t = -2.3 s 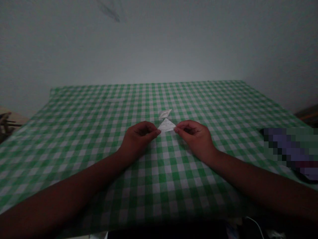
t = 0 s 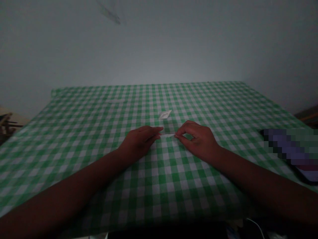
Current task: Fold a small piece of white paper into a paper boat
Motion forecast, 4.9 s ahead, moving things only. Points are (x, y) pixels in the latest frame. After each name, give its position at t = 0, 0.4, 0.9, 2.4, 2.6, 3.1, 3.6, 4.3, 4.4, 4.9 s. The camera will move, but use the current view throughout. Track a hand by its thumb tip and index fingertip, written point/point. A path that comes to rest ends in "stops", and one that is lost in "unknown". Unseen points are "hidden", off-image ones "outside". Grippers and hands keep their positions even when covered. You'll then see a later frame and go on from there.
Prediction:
small folded white paper: (168, 135) (168, 134) (169, 135) (168, 138) (168, 138) (170, 146) (170, 147) (168, 144) (169, 144) (171, 142)
left hand: (158, 137)/(164, 129) (158, 137)/(162, 132) (158, 139)/(164, 133) (166, 147)/(164, 140) (167, 146)/(166, 135) (165, 146)/(168, 135) (162, 146)/(166, 140) (161, 144)/(164, 140) (163, 144)/(164, 140) (166, 149)/(168, 139)
right hand: (178, 135)/(178, 138) (177, 136)/(173, 137) (178, 135)/(177, 137) (172, 143)/(167, 134) (169, 144)/(168, 132) (173, 138)/(170, 134) (172, 144)/(170, 142) (171, 146)/(169, 144) (171, 147)/(168, 145) (171, 144)/(169, 140)

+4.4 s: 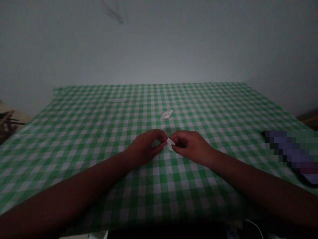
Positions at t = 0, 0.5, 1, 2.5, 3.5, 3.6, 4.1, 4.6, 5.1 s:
small folded white paper: (170, 144) (172, 141) (172, 139) (172, 137) (170, 144) stops
left hand: (164, 144)/(166, 140) (168, 149)/(170, 138) (167, 148)/(170, 139) (164, 141)/(165, 139) (163, 143)/(167, 140) (163, 144)/(168, 143) (164, 145)/(167, 141) (164, 145)/(167, 143) (162, 146)/(167, 143)
right hand: (172, 146)/(169, 144) (172, 143)/(171, 140) (174, 137)/(165, 134) (174, 145)/(172, 129) (175, 142)/(173, 140) (174, 141)/(172, 141) (171, 145)/(172, 142) (168, 147)/(172, 140) (173, 148)/(173, 140)

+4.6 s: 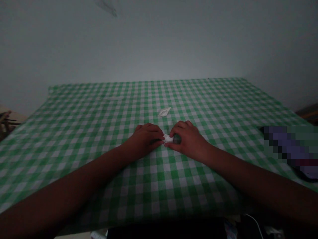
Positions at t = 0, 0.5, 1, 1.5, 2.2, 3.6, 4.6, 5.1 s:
small folded white paper: (167, 139) (168, 140) (169, 140) (167, 139) (168, 140) (169, 148) (165, 142) (166, 145)
left hand: (162, 143)/(165, 141) (160, 145)/(165, 141) (164, 144)/(165, 140) (160, 139)/(166, 137) (164, 150)/(170, 139) (164, 151)/(168, 149) (161, 140)/(166, 137) (160, 142)/(165, 140)
right hand: (166, 145)/(171, 138) (171, 146)/(171, 138) (171, 146)/(171, 138) (173, 141)/(168, 136) (173, 143)/(168, 137) (172, 148)/(170, 150) (169, 140)/(171, 141) (169, 143)/(167, 141)

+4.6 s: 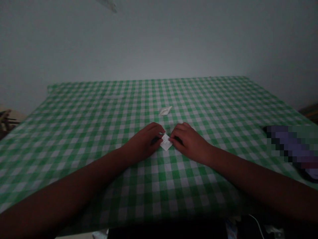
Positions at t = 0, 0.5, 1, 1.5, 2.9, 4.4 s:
right hand: (170, 140)/(171, 141) (170, 143)/(167, 141) (173, 144)/(165, 140) (173, 142)/(164, 138) (177, 147)/(165, 143) (180, 144)/(169, 142)

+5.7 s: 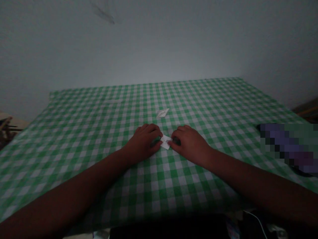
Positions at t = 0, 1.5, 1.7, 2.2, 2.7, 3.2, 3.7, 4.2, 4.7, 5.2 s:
left hand: (160, 143)/(163, 138) (163, 152)/(163, 144) (163, 150)/(162, 145) (160, 146)/(163, 143) (160, 145)/(160, 144) (160, 141)/(158, 141) (159, 140)/(163, 136) stops
right hand: (169, 143)/(173, 142) (170, 150)/(167, 144) (168, 149)/(166, 145) (167, 143)/(166, 144) (167, 144)/(166, 146) (166, 138)/(169, 138) (165, 139)/(164, 140) (166, 141)/(161, 139) (166, 141)/(160, 140) (166, 143)/(159, 138)

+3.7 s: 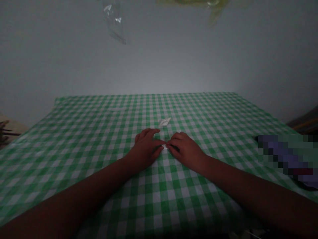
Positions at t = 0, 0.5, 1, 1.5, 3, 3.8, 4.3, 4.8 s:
right hand: (167, 147)/(166, 148) (168, 149)/(163, 147) (168, 149)/(162, 148) (168, 151)/(161, 146) (173, 156)/(165, 146) (170, 160)/(163, 149) (178, 154)/(173, 149) (174, 156)/(168, 149)

